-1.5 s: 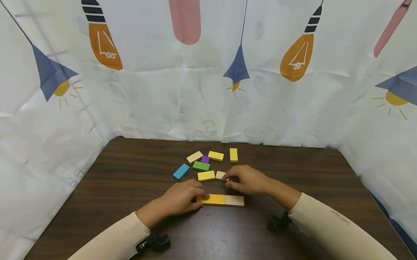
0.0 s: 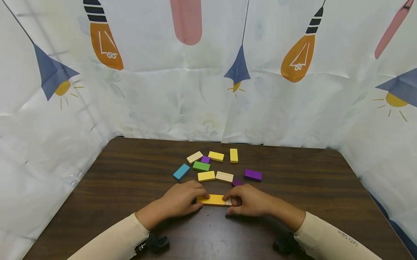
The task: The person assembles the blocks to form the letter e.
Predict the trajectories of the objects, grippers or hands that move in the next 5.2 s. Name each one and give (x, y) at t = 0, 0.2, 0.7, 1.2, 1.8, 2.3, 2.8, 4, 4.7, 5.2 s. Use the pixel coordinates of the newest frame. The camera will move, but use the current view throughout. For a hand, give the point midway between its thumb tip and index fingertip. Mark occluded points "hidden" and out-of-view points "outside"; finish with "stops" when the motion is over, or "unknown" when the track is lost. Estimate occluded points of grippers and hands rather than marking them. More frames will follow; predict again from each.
blue rectangular block: (181, 171) (181, 171) (181, 171) (183, 174) (183, 172) (184, 171) (187, 178) (189, 185) stops
left hand: (199, 204) (199, 204) (196, 196) (183, 175) (177, 175) (177, 174) (179, 181) (184, 191) (183, 190) (181, 180)

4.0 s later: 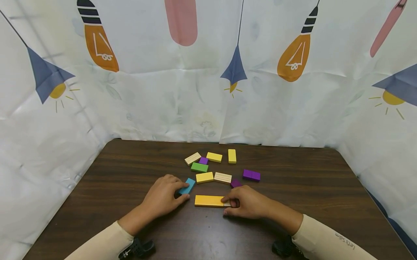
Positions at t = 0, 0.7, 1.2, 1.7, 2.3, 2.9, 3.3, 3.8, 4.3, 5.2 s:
natural wood striped block: (193, 158) (193, 158) (193, 158) (193, 158) (193, 158) (193, 158) (190, 160) (185, 162) (183, 164) (181, 167)
left hand: (182, 193) (181, 191) (179, 181) (178, 171) (181, 164) (182, 165) (178, 167) (173, 169) (177, 165) (174, 168)

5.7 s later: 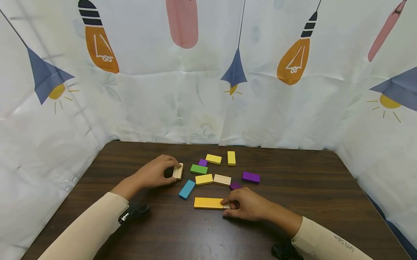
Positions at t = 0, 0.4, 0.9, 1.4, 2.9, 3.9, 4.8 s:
natural wood striped block: (178, 171) (179, 175) (184, 185) (183, 194) (179, 210) stops
left hand: (170, 175) (171, 180) (175, 190) (175, 199) (171, 217) (173, 215) (181, 182)

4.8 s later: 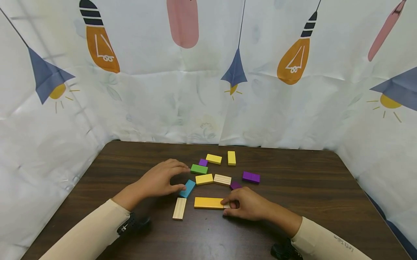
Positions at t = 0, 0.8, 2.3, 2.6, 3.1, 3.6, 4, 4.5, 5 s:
small violet square block: (203, 162) (203, 163) (189, 160) (186, 163) (182, 165) (186, 175) (189, 184) (191, 194) (191, 199)
left hand: (181, 181) (191, 169) (180, 164) (177, 165) (175, 166) (180, 177) (184, 186) (185, 197) (185, 201)

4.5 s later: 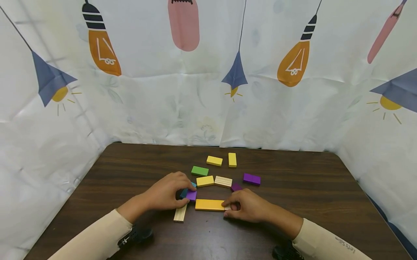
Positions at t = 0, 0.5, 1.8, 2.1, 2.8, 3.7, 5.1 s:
small violet square block: (192, 196) (192, 201) stops
left hand: (186, 198) (186, 203) (184, 206) (185, 207) (180, 195) (169, 208) (180, 184)

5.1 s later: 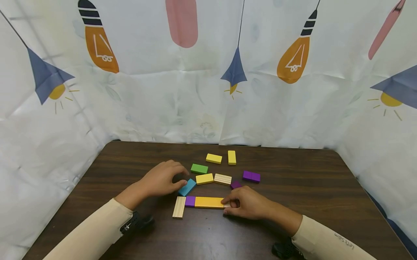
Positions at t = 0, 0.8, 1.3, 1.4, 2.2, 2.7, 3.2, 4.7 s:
green rectangular block: (199, 169) (199, 169) (198, 168) (197, 168) (189, 167) (189, 168) (187, 168) (186, 174)
left hand: (180, 182) (189, 173) (188, 173) (186, 173) (177, 171) (180, 168) (180, 169) (177, 180)

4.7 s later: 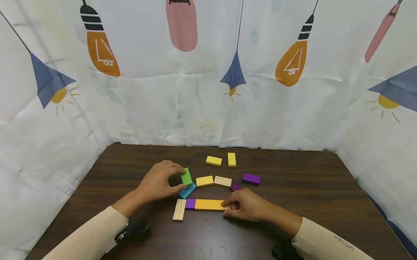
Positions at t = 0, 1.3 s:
green rectangular block: (186, 176) (190, 204)
left hand: (178, 182) (182, 210)

